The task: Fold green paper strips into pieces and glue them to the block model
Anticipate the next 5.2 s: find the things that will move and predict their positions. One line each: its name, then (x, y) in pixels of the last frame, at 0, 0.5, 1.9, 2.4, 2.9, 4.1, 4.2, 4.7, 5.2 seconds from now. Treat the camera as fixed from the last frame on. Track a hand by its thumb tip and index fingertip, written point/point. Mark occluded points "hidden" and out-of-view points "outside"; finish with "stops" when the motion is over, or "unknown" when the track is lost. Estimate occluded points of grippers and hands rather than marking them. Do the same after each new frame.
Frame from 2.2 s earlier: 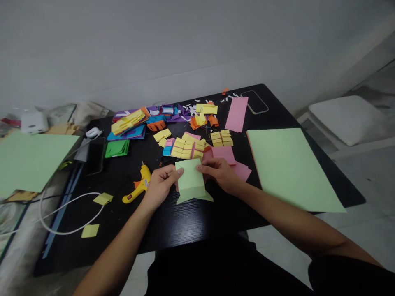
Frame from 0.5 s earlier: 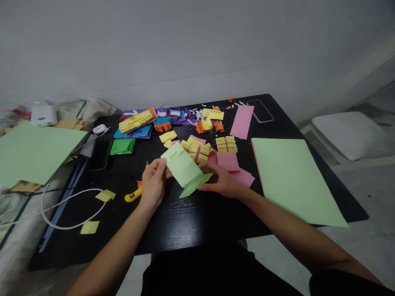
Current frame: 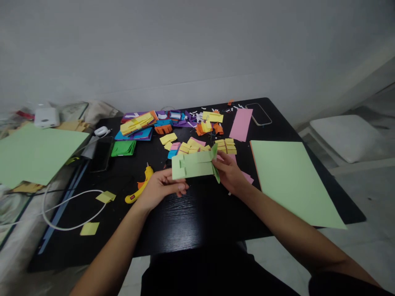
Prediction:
folded light green paper piece: (196, 164) (188, 192) (198, 193) (196, 191) (198, 202) (191, 205) (190, 205) (190, 192) (190, 190)
yellow hot glue gun: (141, 185) (141, 185) (141, 185) (141, 185) (141, 185) (141, 185) (141, 185) (148, 182) (170, 199)
left hand: (186, 187)/(183, 184) (151, 192)/(150, 198) (191, 173)/(189, 180) (189, 172)/(188, 179) (194, 178)/(193, 179) (199, 188)/(192, 189) (198, 188)/(192, 190) (142, 189)/(142, 177) (163, 205)/(167, 196)
right hand: (210, 160)/(209, 151) (198, 185)/(197, 174) (199, 172)/(199, 174) (200, 170)/(197, 173) (197, 183)/(197, 177) (197, 185)/(195, 183) (196, 186)/(195, 184) (200, 177)/(196, 173) (199, 175)/(196, 173)

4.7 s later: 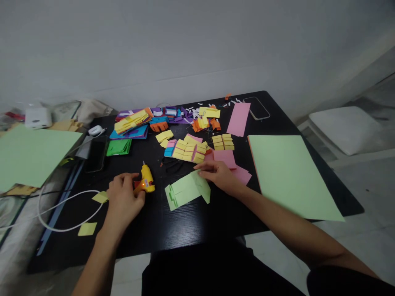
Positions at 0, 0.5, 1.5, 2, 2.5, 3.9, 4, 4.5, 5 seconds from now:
folded light green paper piece: (187, 190) (187, 187) (190, 190) (187, 188) (186, 205) (203, 196) stops
yellow hot glue gun: (144, 181) (163, 197) (175, 194) (155, 200) (162, 173) (168, 191) (169, 192) (170, 192) (152, 178)
left hand: (140, 187)/(139, 175) (160, 204)/(164, 195) (173, 201)/(175, 194) (159, 204)/(162, 200) (176, 181)/(172, 178) (174, 195)/(165, 202) (176, 195)/(167, 203) (178, 195)/(171, 200) (152, 186)/(151, 177)
right hand: (197, 174)/(193, 170) (196, 172)/(193, 170) (197, 174)/(192, 173) (195, 176)/(199, 170) (192, 189)/(192, 174) (194, 179)/(195, 174) stops

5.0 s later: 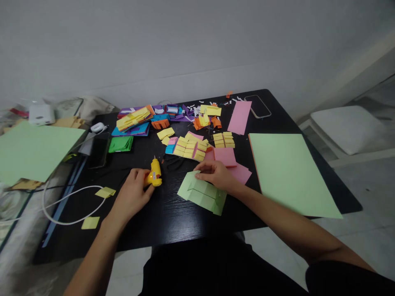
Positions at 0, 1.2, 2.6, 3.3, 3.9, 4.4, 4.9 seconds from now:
folded light green paper piece: (202, 192) (205, 192) (202, 194) (203, 196) (208, 200) (204, 192) (201, 191)
left hand: (154, 183)/(152, 174) (195, 177)/(190, 182) (192, 172)/(190, 178) (192, 173)/(192, 179) (181, 175)/(180, 184) (148, 185)/(150, 174) (149, 190)/(150, 184)
right hand: (194, 177)/(194, 172) (195, 174)/(199, 171) (192, 184)/(193, 180) (192, 185)/(194, 183) (193, 194)/(194, 191) (221, 165)/(217, 151) (190, 202)/(185, 191)

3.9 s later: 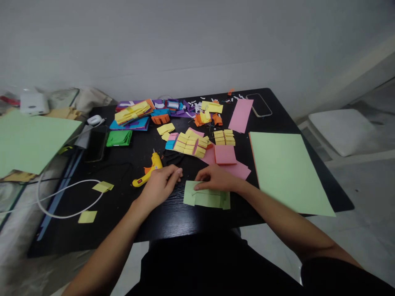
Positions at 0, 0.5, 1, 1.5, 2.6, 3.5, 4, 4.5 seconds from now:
folded light green paper piece: (207, 197) (203, 189) (200, 188) (203, 188) (203, 190) (203, 193) (202, 195) (201, 201)
yellow hot glue gun: (151, 169) (153, 170) (150, 177) (169, 184) (170, 182) (163, 192) (170, 199) (139, 188)
left hand: (181, 171)/(180, 180) (147, 180)/(149, 170) (148, 185)/(149, 179) (172, 189)/(165, 193) (174, 186)/(167, 190) (167, 196)/(155, 202) (174, 203)/(163, 207) (141, 195)/(141, 188)
right hand: (192, 190)/(194, 187) (221, 162)/(217, 149) (189, 198)/(184, 187) (192, 198)/(188, 186) (191, 197)/(187, 187) (192, 194)/(187, 188) (193, 189)/(188, 188) (223, 160)/(219, 153)

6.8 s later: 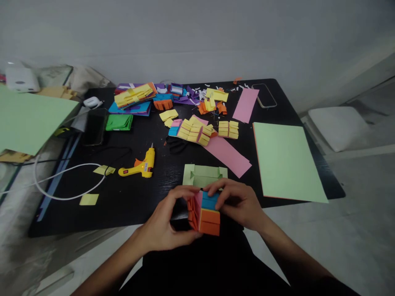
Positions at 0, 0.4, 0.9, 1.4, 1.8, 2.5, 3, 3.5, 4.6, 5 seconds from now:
folded light green paper piece: (206, 176) (206, 176) (206, 176) (206, 176) (206, 176) (206, 176) (219, 179) (213, 180) (206, 180) (200, 180)
pink, orange and blue paper block model: (204, 212) (193, 172) (194, 173) (180, 155) (172, 152) (181, 164) (195, 175) (194, 176) (195, 185) (196, 186)
left hand: (199, 234)/(193, 197) (189, 185)/(193, 161) (191, 184)/(198, 163) (174, 162)/(183, 150) (164, 155)/(175, 151) (179, 180)/(177, 153) (190, 187)/(197, 167) (191, 189)/(199, 169) (187, 188)/(192, 178) (191, 187)/(192, 176)
right hand: (213, 203)/(217, 210) (205, 171)/(201, 168) (199, 169)/(202, 165) (201, 165)/(201, 157) (190, 179)/(189, 175) (243, 142)/(243, 145) (209, 176)/(204, 169) (200, 179)/(195, 166) (206, 185)/(199, 174) (208, 179)/(203, 173)

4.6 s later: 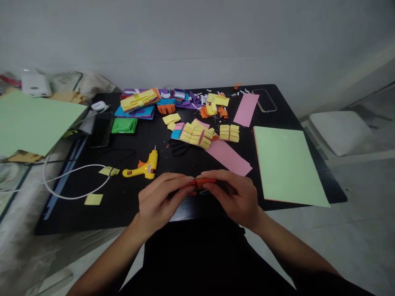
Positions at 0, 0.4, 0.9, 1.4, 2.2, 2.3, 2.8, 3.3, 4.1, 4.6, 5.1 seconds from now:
folded light green paper piece: (204, 179) (200, 177) hidden hidden (201, 204) (205, 205) (208, 198) (208, 193) (207, 191) (206, 193) (195, 186)
yellow hot glue gun: (145, 168) (145, 168) (145, 168) (145, 168) (145, 168) (145, 168) (145, 168) (145, 168) (145, 168) (147, 164) (158, 188)
pink, orange and blue paper block model: (196, 186) (198, 187) (197, 186) (198, 186) (196, 186) (197, 188) (190, 174) (194, 172) (193, 168) (193, 170) (198, 163)
left hand: (189, 189)/(194, 179) (192, 187)/(193, 177) (192, 185)/(192, 176) (191, 184)/(192, 177) (192, 177)/(190, 176) (193, 176)/(191, 177) (186, 167)/(182, 170) (188, 172)/(191, 165) (190, 184)/(197, 175) (139, 171)/(144, 159) (154, 195)/(158, 187)
right hand: (207, 185)/(200, 175) (209, 180)/(204, 174) (206, 182)/(203, 175) (206, 185)/(205, 171) (200, 179)/(199, 175) (199, 176)/(198, 176) (194, 179)/(195, 178) (195, 177)/(199, 166) (212, 163)/(211, 161) (213, 194)/(202, 199) (200, 187)/(191, 184)

